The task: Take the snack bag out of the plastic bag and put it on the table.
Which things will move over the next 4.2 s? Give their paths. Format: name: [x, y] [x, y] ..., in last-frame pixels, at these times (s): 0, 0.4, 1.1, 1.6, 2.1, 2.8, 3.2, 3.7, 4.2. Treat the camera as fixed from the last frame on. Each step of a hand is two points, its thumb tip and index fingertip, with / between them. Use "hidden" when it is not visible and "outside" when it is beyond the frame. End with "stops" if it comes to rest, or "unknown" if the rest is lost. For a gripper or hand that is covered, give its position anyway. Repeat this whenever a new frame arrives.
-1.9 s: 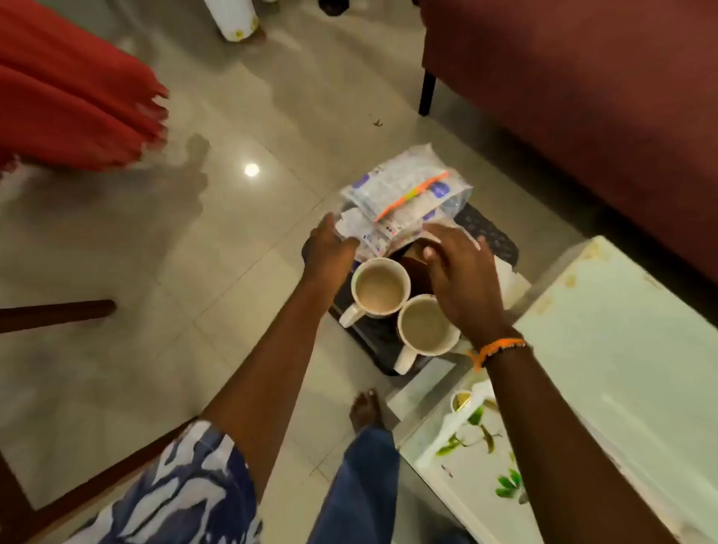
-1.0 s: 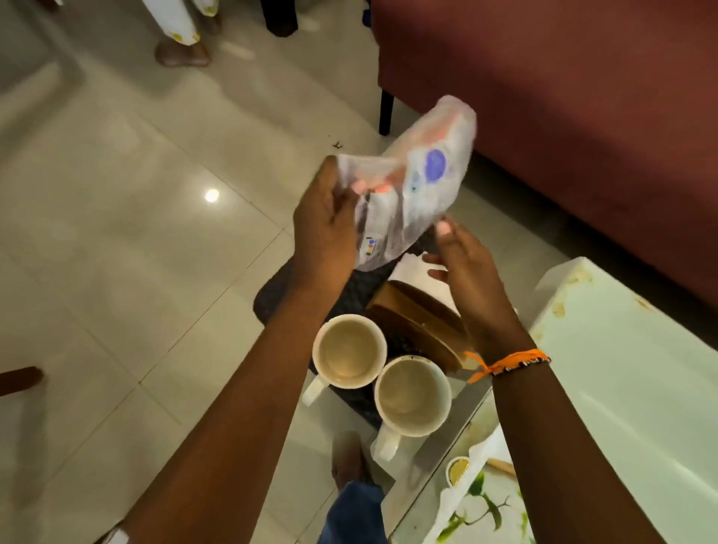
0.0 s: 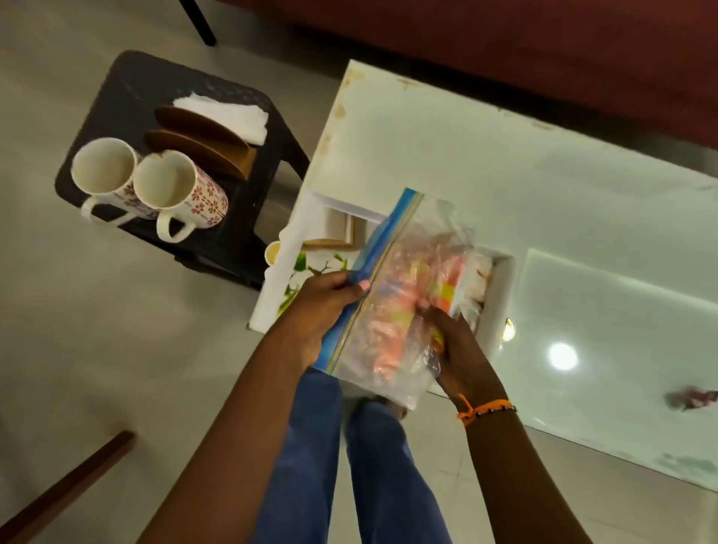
clear zip bag with blue seal: [393, 297] [424, 295] [426, 286] [414, 300] [446, 298] [486, 314] [490, 318] [462, 338] [424, 353]
orange Kurkure snack packet: hidden hidden hidden hidden [510, 302] [647, 325] [519, 288] [511, 290] [511, 290]
left hand: [368, 285]/[378, 283] [461, 324]/[441, 328] [355, 257]/[344, 290] [372, 287]/[359, 306] [415, 297]/[410, 305] [423, 296]/[421, 303] [438, 306]/[436, 309] [388, 312]/[388, 319] [372, 343]/[372, 360]
right hand: [415, 304]/[410, 286] [449, 275]/[449, 260] [517, 279]/[521, 245] [364, 289]/[353, 310] [513, 322]/[520, 295] [631, 343]/[658, 321] [510, 329]/[513, 303] [467, 323]/[448, 310] [361, 295]/[360, 304]

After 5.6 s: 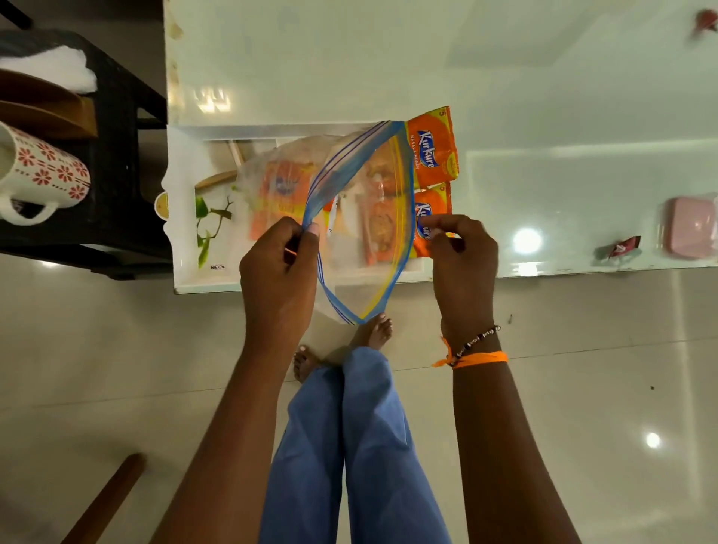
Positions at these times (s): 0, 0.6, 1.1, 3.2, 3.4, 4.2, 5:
clear zip bag with blue seal: [331, 213] [283, 217] [199, 211] [133, 288] [153, 278] [196, 266] [271, 239]
orange Kurkure snack packet: hidden hidden hidden hidden [181, 268] [336, 232] [332, 237]
left hand: [311, 223]/[311, 252] [250, 220]/[260, 250] [221, 228]/[230, 259] [195, 306]/[197, 343] [187, 289]/[190, 319] [229, 271]/[237, 299] [187, 232]/[145, 217]
right hand: [439, 235]/[423, 219] [270, 224]/[260, 223] [234, 227]/[239, 249] unknown

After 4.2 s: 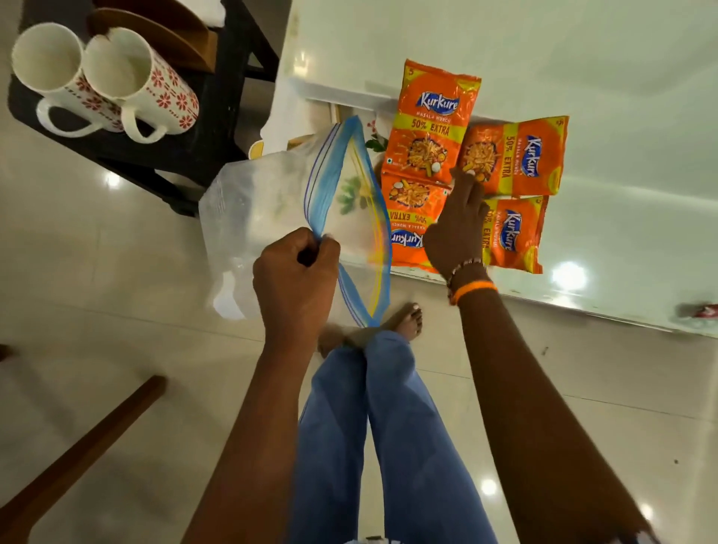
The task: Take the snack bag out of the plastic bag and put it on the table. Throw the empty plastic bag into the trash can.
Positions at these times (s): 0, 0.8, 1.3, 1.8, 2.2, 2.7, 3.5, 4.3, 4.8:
clear zip bag with blue seal: [297, 219] [368, 210] [399, 247] [555, 306] outside outside outside outside outside
left hand: [326, 232]/[327, 261] [293, 184]/[250, 160] [340, 199]/[349, 212] [571, 317]/[606, 218] outside outside outside outside outside
right hand: [443, 231]/[454, 176] [418, 224]/[407, 224] [484, 266]/[521, 223] [647, 365]/[687, 319] outside outside outside outside outside

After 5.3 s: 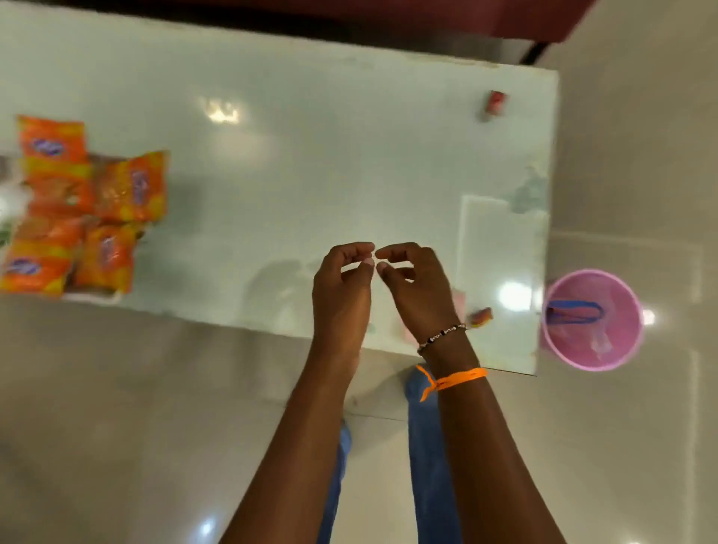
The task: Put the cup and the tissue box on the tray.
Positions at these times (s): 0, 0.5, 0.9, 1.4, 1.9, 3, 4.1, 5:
left hand: [368, 258]/[376, 243] [6, 317]/[9, 301] outside outside outside outside outside outside
right hand: [381, 263]/[376, 252] [2, 299]/[8, 295] outside outside outside outside outside outside

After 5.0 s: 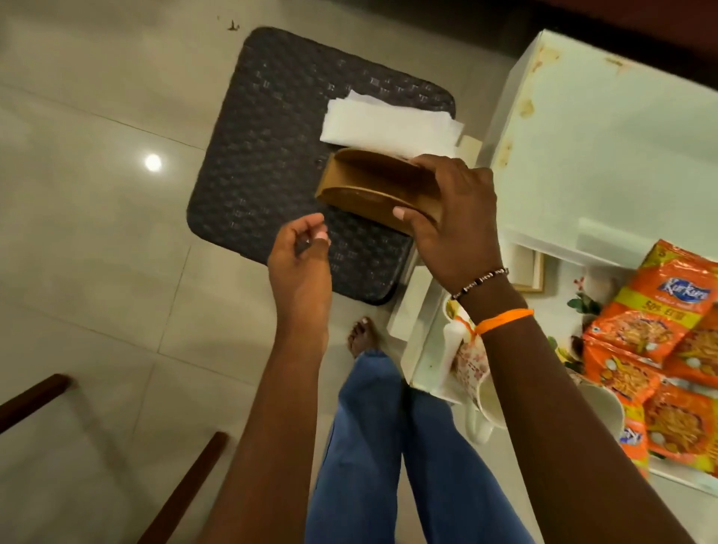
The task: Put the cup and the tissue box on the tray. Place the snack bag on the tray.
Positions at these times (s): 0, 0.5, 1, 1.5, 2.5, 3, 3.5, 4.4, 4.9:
orange Kurkure snack packet: [696, 348] [696, 348] [696, 348] [696, 348] [696, 348] [696, 348] [696, 348] outside outside
orange Kurkure snack packet: [660, 303] [660, 303] [660, 303] [660, 303] [660, 303] [660, 303] [660, 303] [677, 277] [679, 254]
wooden tissue holder: [379, 191] [547, 317] [545, 334] stops
folded white tissues: [390, 127] [390, 127] [390, 127] [390, 127] [519, 262] [566, 341] [599, 354] stops
left hand: [323, 228]/[324, 212] [489, 308]/[503, 294] [514, 325]/[522, 322] [411, 249]/[433, 244] [446, 254]/[444, 228] [498, 321]/[508, 302] [612, 298]/[621, 278] [678, 315]/[674, 287] [655, 318]/[670, 303]
right hand: [399, 203]/[414, 156] [578, 351]/[597, 312] [565, 357]/[573, 321] [489, 230]/[478, 222] [560, 274]/[579, 247] [602, 359]/[602, 342] [698, 335]/[698, 314] outside outside/[711, 271]

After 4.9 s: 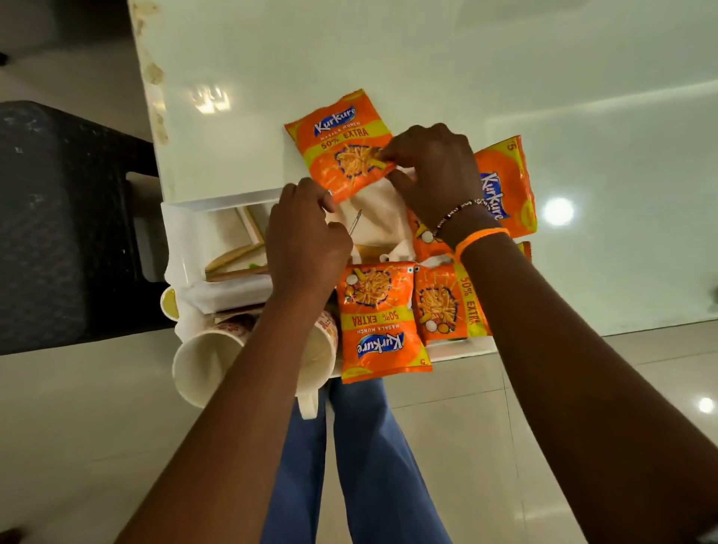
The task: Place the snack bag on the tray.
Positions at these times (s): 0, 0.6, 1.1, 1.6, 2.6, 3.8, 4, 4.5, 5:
orange Kurkure snack packet: [480, 196] [480, 196] [466, 200] [489, 197] [481, 210] stops
orange Kurkure snack packet: [342, 146] [359, 157] [363, 189] stops
orange Kurkure snack packet: [381, 321] [381, 321] [381, 321] [381, 321] [382, 323] [395, 343] stops
white tray with leaf print: [334, 275] [334, 275] [334, 275] [334, 275] [334, 275] [334, 275] [340, 277] [356, 265] [520, 130]
left hand: [328, 224]/[328, 203] [349, 194]/[345, 164] [331, 205]/[312, 170] [451, 273]/[451, 234] [369, 284]/[385, 252] [230, 425]/[221, 422] [211, 397]/[204, 373] [221, 375]/[209, 358] [376, 240]/[372, 227]
right hand: [391, 164]/[381, 146] [407, 171]/[419, 140] [472, 203]/[481, 173] [535, 178]/[545, 169] [414, 373]/[429, 376] [474, 348]/[489, 329] [476, 342]/[483, 325] [496, 327]/[497, 322] [661, 209]/[676, 200]

